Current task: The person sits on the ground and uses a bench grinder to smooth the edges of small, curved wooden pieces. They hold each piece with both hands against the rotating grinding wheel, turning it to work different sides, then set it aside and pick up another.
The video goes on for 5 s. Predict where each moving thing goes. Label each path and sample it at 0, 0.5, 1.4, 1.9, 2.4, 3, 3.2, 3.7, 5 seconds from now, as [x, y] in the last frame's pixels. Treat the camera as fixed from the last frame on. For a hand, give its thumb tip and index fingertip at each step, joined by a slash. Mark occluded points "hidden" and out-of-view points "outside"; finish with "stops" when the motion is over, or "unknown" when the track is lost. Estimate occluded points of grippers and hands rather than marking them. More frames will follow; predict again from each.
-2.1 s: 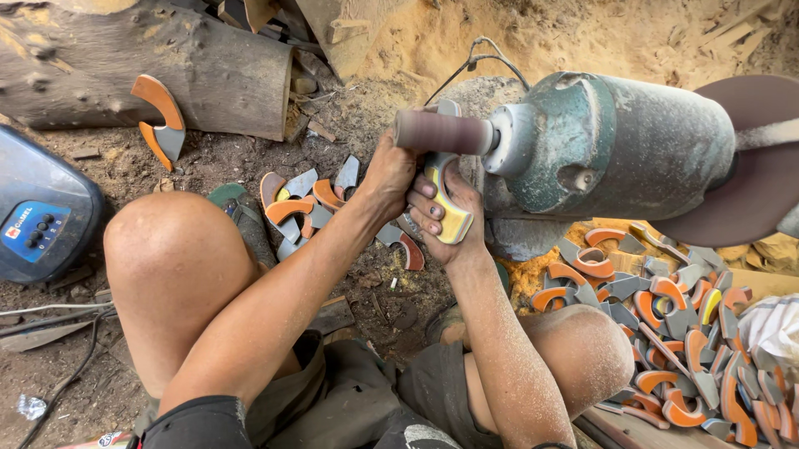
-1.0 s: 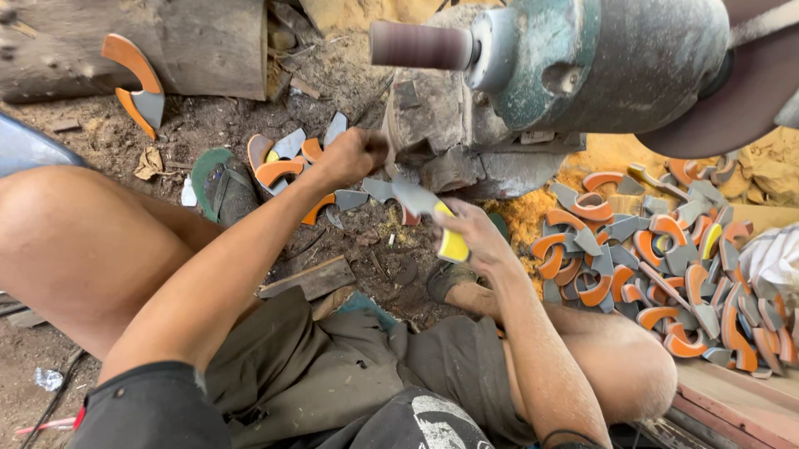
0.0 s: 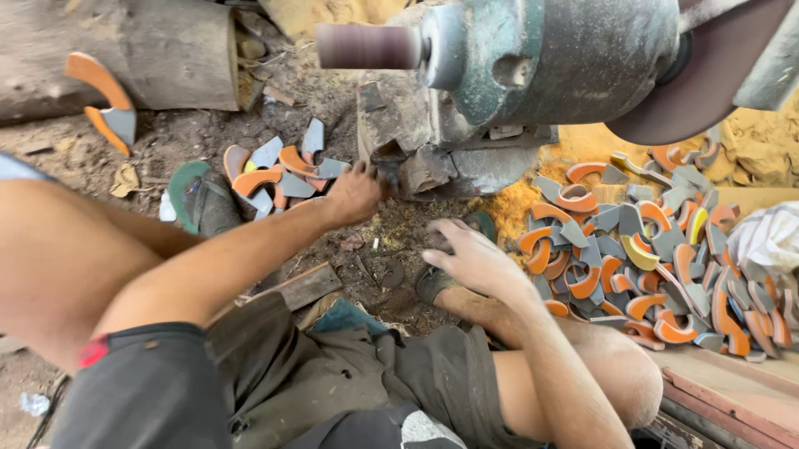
red-orange and grey curved wooden piece: [382, 170] [364, 164] [376, 130] [376, 129] [377, 124] [375, 61] [377, 48] [374, 94] [372, 137]
left hand: [373, 198]/[380, 181] [344, 139]/[352, 125] [365, 107]/[375, 92] [367, 103]/[378, 96] [364, 91]/[374, 91] [355, 28]/[369, 31] [357, 16]/[371, 19] [363, 65]/[369, 64] [368, 102]/[378, 106]
right hand: [427, 258]/[433, 229] [356, 211]/[357, 182] [353, 163]/[350, 168] [358, 166]/[356, 170] [366, 176]/[363, 176] [372, 122]/[371, 129] [374, 110]/[371, 116] [368, 151]/[370, 162] [333, 174]/[336, 174]

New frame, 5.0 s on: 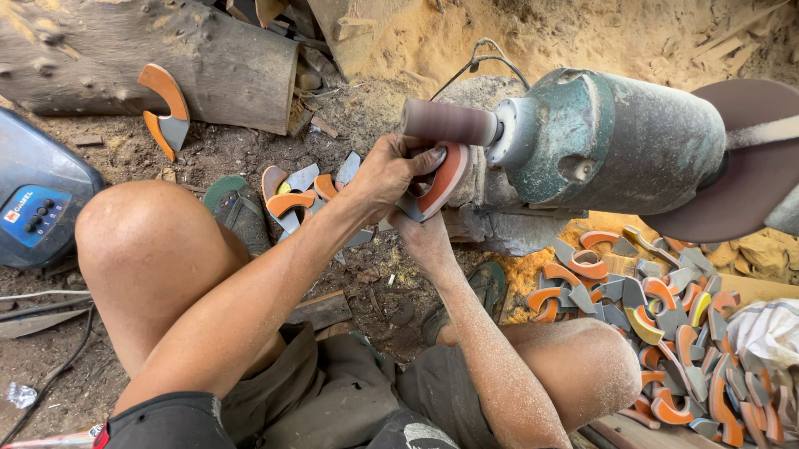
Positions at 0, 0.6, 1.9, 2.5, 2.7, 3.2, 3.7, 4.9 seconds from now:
red-orange and grey curved wooden piece: [439, 187] [441, 148] [436, 189] [429, 191] [432, 184] [440, 139] [441, 131] [439, 199]
left hand: [441, 154]/[448, 158] [433, 110]/[436, 109] [436, 152]/[444, 146] [432, 152]/[437, 152] [425, 137]/[433, 138] [427, 98]/[432, 97] [426, 81]/[433, 89] [434, 164]/[442, 146]
right hand: [392, 214]/[394, 213] [416, 181]/[410, 178] [388, 215]/[384, 210] [372, 203]/[372, 186] [381, 203]/[375, 195] [406, 168]/[401, 161] [412, 155]/[409, 148] [394, 222]/[392, 225]

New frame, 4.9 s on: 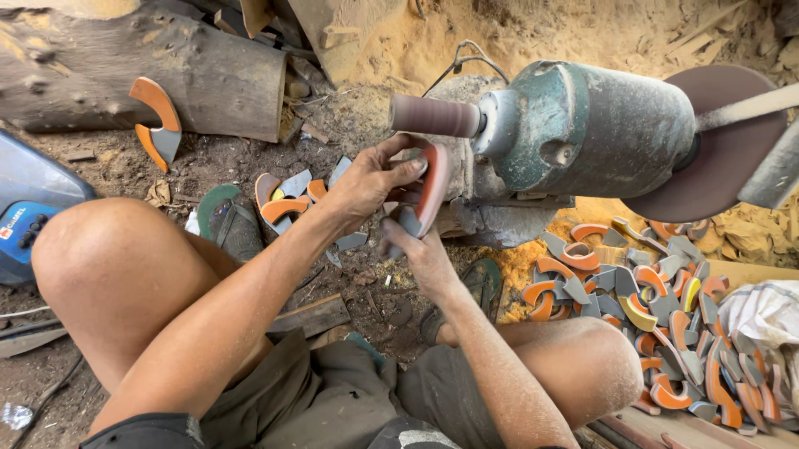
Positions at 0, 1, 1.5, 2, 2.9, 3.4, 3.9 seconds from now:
red-orange and grey curved wooden piece: [428, 200] [449, 192] [451, 186] [447, 152] [449, 186] [451, 198] [452, 192]
left hand: [421, 165]/[428, 148] [428, 159]/[448, 146] [436, 144]/[449, 140] [432, 99]/[437, 88] [430, 146]/[442, 135] [434, 168]/[446, 147] [438, 160]/[446, 140]
right hand: [385, 223]/[384, 227] [470, 205]/[465, 213] [474, 189]/[460, 201] [466, 153]/[448, 164] [471, 186]/[453, 197] [473, 208]/[461, 220] [471, 202]/[449, 210]

